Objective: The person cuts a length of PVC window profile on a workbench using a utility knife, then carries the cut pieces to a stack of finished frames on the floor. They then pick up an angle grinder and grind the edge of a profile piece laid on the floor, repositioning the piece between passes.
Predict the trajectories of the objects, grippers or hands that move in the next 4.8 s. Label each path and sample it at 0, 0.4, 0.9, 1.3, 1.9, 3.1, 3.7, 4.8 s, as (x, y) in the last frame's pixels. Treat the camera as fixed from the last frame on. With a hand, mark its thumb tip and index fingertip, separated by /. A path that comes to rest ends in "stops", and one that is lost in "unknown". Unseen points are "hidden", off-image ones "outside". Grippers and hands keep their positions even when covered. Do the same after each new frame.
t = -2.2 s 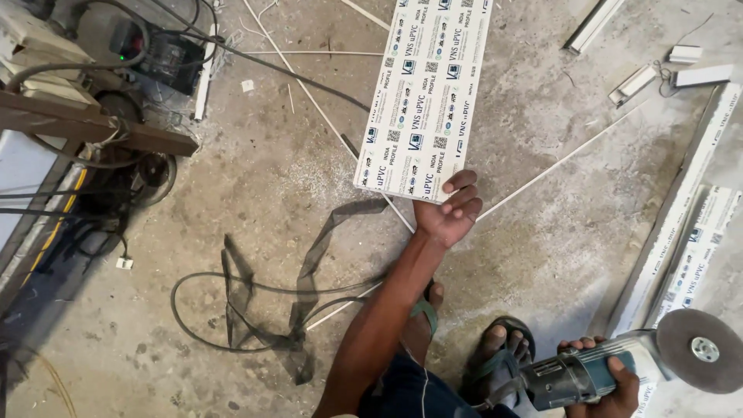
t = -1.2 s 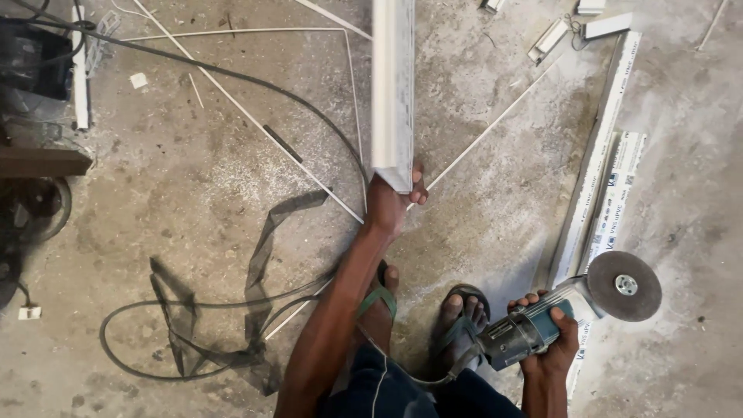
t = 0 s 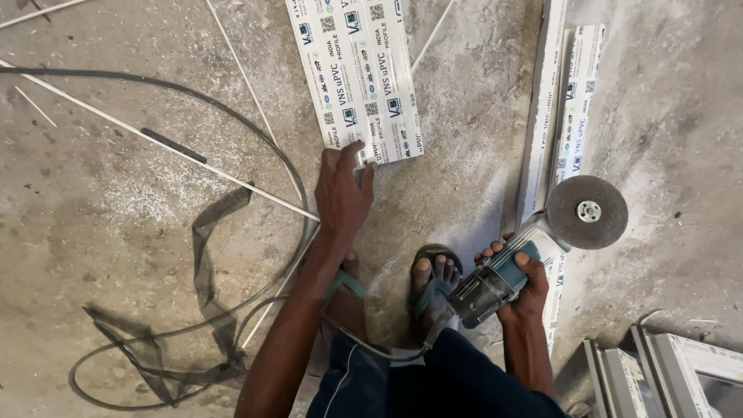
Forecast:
wide white uPVC panel with printed film: (354, 70) (355, 82) (356, 89) (360, 95) (360, 89) (367, 84) (349, 87) (351, 84)
teal and silver angle grinder: (528, 255) (529, 246) (526, 236) (523, 231) (520, 222) stops
left hand: (372, 168)/(359, 144) (394, 182)/(397, 151) (403, 189)/(400, 166) (390, 173)/(396, 174) (397, 160)/(405, 165) (412, 177)/(426, 179) (399, 172)/(403, 182) (395, 167)/(409, 187)
right hand: (521, 257)/(507, 237) (519, 249)/(507, 231) (517, 240)/(503, 222) (514, 235)/(501, 216) (512, 229)/(498, 211) stops

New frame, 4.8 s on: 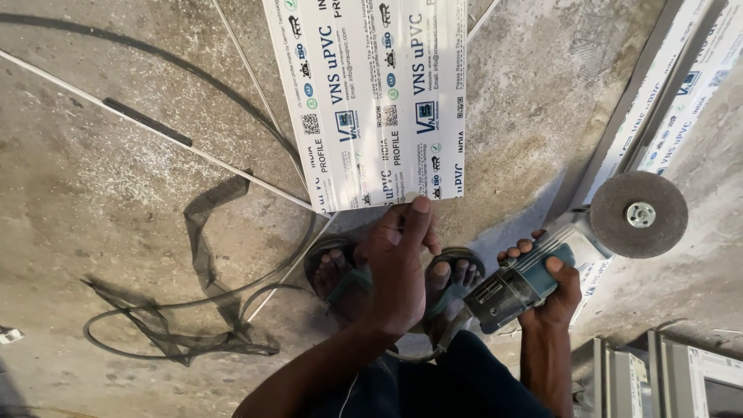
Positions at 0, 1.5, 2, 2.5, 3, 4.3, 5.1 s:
wide white uPVC panel with printed film: (371, 87) (383, 91) (383, 91) (381, 66) (410, 49) (471, 101) (466, 102)
teal and silver angle grinder: (564, 253) (641, 318) (649, 310) (708, 340) (655, 328) (566, 266) (560, 263)
left hand: (421, 203)/(434, 226) (504, 363)/(520, 304) (491, 352)/(501, 288) (392, 137)/(318, 112) (413, 137)/(395, 119) (474, 175)/(469, 147) (468, 174)/(465, 146)
right hand: (553, 262)/(536, 233) (639, 319)/(617, 278) (643, 321)/(625, 282) (675, 337)/(688, 309) (612, 329)/(628, 303) (538, 297)/(562, 266) (531, 292)/(557, 264)

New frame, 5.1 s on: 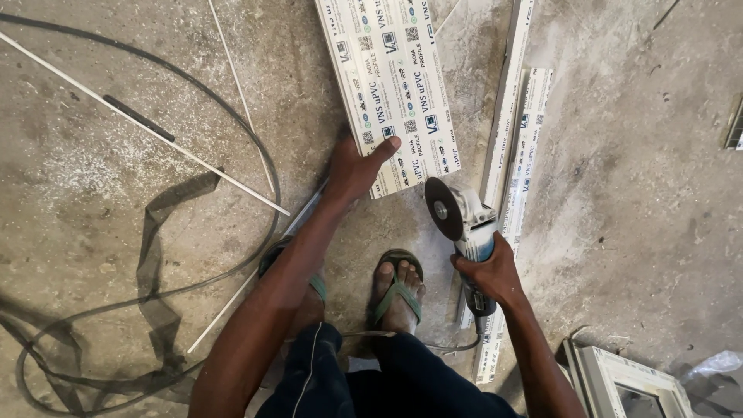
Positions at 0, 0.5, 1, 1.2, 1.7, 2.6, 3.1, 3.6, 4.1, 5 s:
wide white uPVC panel with printed film: (389, 81) (386, 78) (383, 75) (382, 73) (380, 66) (383, 60) (381, 55) (381, 53) (380, 50) (375, 44)
teal and silver angle grinder: (471, 236) (470, 233) (468, 228) (468, 226) (469, 220) (473, 210) (471, 199) (470, 197) (466, 186) (459, 164)
left hand: (396, 143)/(392, 132) (394, 142)/(391, 128) (393, 144)/(390, 131) (393, 144)/(390, 134) (394, 146)/(391, 134) (401, 149)/(399, 140) (400, 152)/(398, 143) (401, 155)/(399, 143) (400, 154)/(399, 149) (399, 158)/(397, 150)
right hand: (454, 261)/(471, 240) (452, 258)/(469, 236) (451, 254)/(467, 233) (450, 253)/(468, 230) (451, 247)/(467, 227) (454, 238)/(469, 215) (454, 230)/(463, 210) (454, 225)/(463, 207) (452, 216)/(460, 199) (446, 196)/(455, 183)

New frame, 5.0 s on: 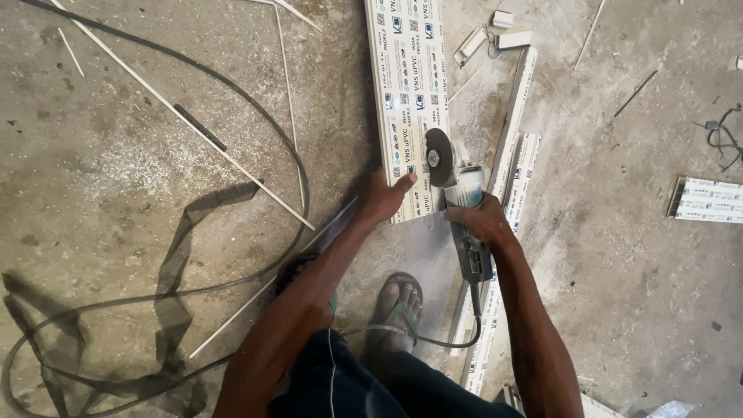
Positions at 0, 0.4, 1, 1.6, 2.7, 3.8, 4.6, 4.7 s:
wide white uPVC panel with printed film: (409, 84) (407, 78) (407, 73) (403, 68) (405, 62) (402, 55) (410, 56) (411, 58)
teal and silver angle grinder: (462, 190) (462, 181) (461, 166) (456, 151) (456, 126) (454, 84) (459, 77) (459, 76)
left hand: (414, 178)/(411, 172) (412, 177)/(410, 168) (412, 179)/(410, 172) (410, 182)/(405, 174) (410, 184)/(406, 174) (408, 190)/(408, 181) (413, 196)/(411, 189) (413, 197)/(411, 191)
right hand: (450, 216)/(456, 207) (449, 207)/(454, 198) (445, 189)/(449, 181) (443, 174)/(445, 169) (444, 150)/(447, 149) (441, 111)/(450, 113) (444, 105)/(451, 109) (444, 104)/(450, 108)

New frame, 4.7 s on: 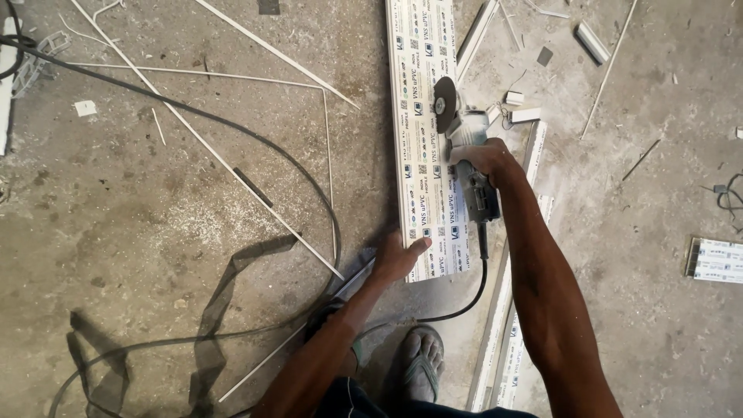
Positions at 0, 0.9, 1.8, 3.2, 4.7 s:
wide white uPVC panel with printed film: (426, 121) (425, 116) (427, 116) (427, 115) (442, 185)
teal and silver angle grinder: (469, 136) (467, 119) (469, 90) (463, 62) (672, 261)
left hand: (427, 242)/(425, 236) (426, 240)/(423, 233) (431, 247)/(426, 237) (424, 242)/(416, 239) (426, 254)/(411, 250)
right hand: (455, 160)/(461, 162) (453, 139)/(453, 134) (455, 111)/(459, 116) (448, 83)/(454, 85) (644, 269)/(649, 257)

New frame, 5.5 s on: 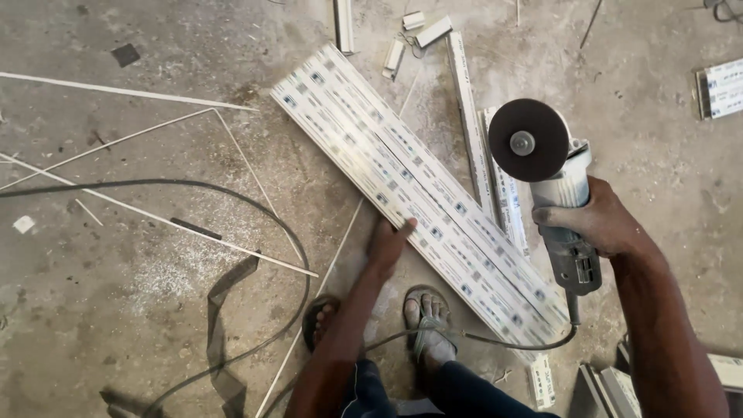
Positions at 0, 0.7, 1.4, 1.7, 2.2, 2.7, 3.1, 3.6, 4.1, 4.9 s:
wide white uPVC panel with printed film: (420, 200) (419, 231) (417, 228) (421, 230) (422, 228) (428, 226) (428, 227) (427, 228) (430, 229) (434, 234)
teal and silver angle grinder: (557, 194) (460, 198) (452, 194) (457, 198) (461, 200) (459, 199) (458, 199) (456, 200) (453, 198) (448, 187)
left hand: (413, 222)/(410, 215) (410, 235)/(408, 229) (419, 239)/(419, 226) (420, 244)/(423, 229) (424, 241)/(422, 226) (428, 240)/(426, 231) (429, 242)/(425, 232) (429, 245)/(426, 229) (432, 248)/(426, 229) (434, 256)/(434, 241)
right hand: (540, 217)/(544, 199) (455, 221)/(456, 203) (446, 220)/(449, 203) (452, 224)/(455, 203) (453, 226)/(459, 208) (454, 224)/(458, 205) (453, 224)/(456, 203) (450, 226)/(454, 202) (448, 223)/(449, 202) (442, 212)/(446, 193)

